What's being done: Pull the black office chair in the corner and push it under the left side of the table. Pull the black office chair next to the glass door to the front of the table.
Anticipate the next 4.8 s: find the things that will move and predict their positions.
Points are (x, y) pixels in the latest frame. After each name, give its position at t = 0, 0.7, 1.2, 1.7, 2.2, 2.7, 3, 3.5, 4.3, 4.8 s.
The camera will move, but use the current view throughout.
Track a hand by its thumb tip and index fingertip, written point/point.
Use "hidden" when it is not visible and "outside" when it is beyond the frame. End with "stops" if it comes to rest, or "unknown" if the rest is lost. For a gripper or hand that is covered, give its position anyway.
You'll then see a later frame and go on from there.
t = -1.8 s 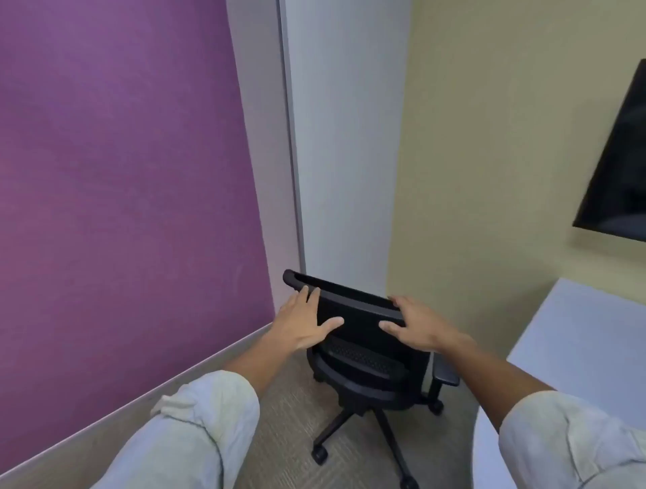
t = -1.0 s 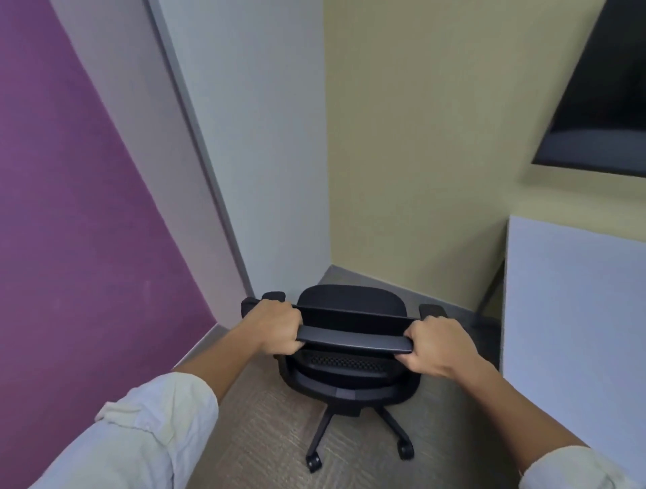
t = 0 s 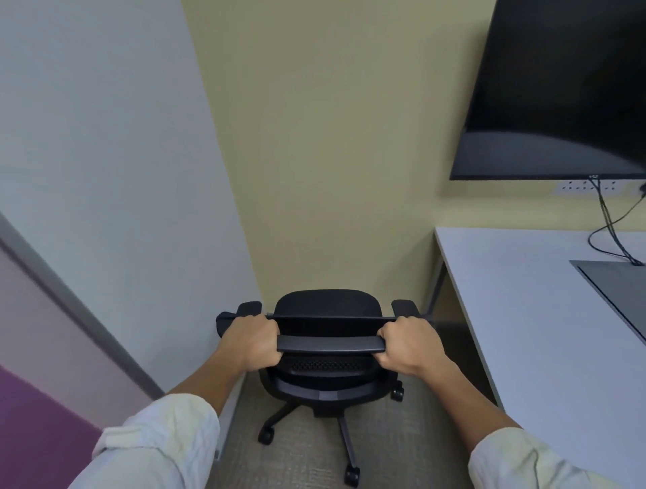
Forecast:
black office chair: (328, 358) (286, 373) (351, 358) (419, 323) (433, 280) (436, 257) (435, 255) (431, 281) (504, 470) (504, 470)
left hand: (270, 349)/(263, 351) (236, 332)/(235, 331) (305, 304)/(302, 300) (366, 267)/(366, 266) (397, 230)/(398, 230) (409, 220)/(413, 215) (410, 219)/(413, 217) (426, 263)/(440, 253) outside unknown
right hand: (376, 346)/(391, 351) (311, 412)/(323, 423) (349, 398)/(361, 411) (406, 326)/(415, 341) (413, 270)/(422, 282) (426, 252)/(431, 262) (425, 248)/(432, 258) (454, 299)/(466, 280) unknown

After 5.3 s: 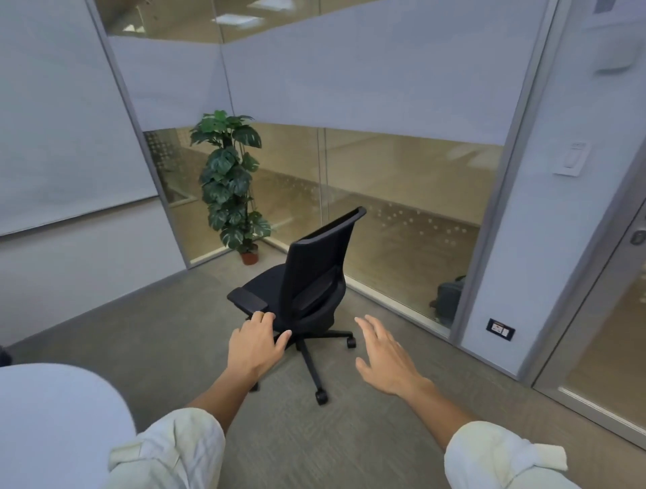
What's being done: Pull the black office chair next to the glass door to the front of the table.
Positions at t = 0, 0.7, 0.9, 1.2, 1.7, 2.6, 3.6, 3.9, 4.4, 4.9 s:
black office chair: (300, 297) (300, 297) (300, 297) (322, 251) (325, 244) (342, 248) (294, 291) (289, 292) (274, 288) (245, 283)
left hand: (289, 329)/(273, 319) (345, 241)/(329, 232) (337, 243)/(323, 232) (327, 236)/(320, 238) (310, 235)/(306, 236) (334, 258)/(337, 259) (293, 314)/(295, 321) (288, 314)/(291, 321) (284, 304)/(286, 313) (248, 311)/(251, 316)
right hand: (358, 357)/(360, 316) (384, 246)/(380, 224) (376, 235)/(368, 216) (359, 228)/(349, 214) (344, 223)/(347, 221) (343, 232)/(344, 233) (281, 274)/(274, 274) (273, 275)/(267, 273) (263, 268)/(258, 272) (226, 269)/(224, 271)

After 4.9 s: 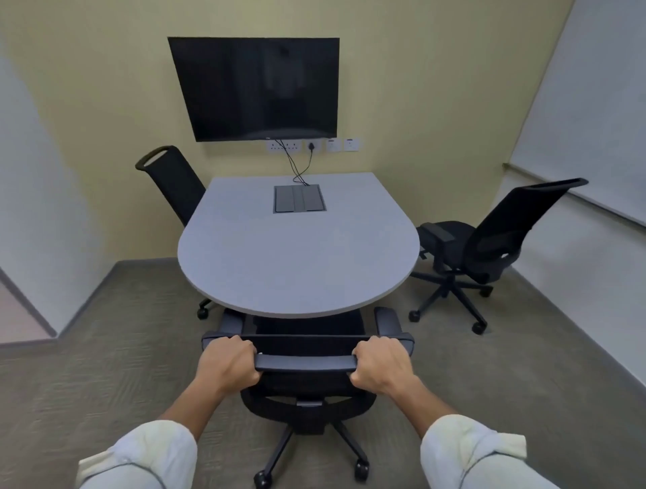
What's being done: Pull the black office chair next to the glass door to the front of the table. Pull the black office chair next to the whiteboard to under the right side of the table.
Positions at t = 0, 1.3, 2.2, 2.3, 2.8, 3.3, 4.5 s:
black office chair: (308, 383) (322, 361) stops
black office chair: (479, 247) (479, 247) (479, 247) (479, 247) (479, 247) (479, 250) (454, 241)
left hand: (254, 364)/(246, 368) (387, 257)/(368, 241) (590, 231)/(554, 216) (590, 221)/(556, 209) (573, 188)/(550, 184) (564, 193)/(538, 190) (529, 176)/(505, 183)
right hand: (362, 372)/(367, 372) (424, 276)/(426, 252) (626, 251)/(642, 229) (630, 240)/(645, 219) (620, 202)/(632, 192) (597, 186)/(600, 178) (535, 170)/(547, 172)

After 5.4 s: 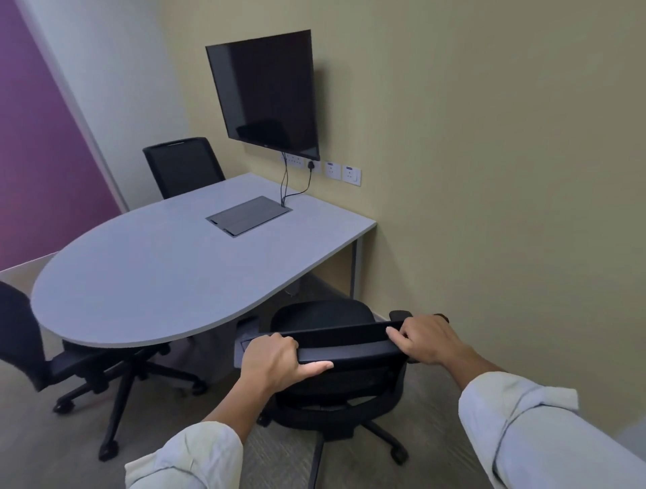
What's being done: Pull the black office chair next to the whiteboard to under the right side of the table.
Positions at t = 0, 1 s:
black office chair: (333, 373) (329, 299)
left hand: (332, 363)/(288, 360) (342, 249)/(313, 264)
right hand: (389, 326)/(421, 344) (364, 226)/(374, 237)

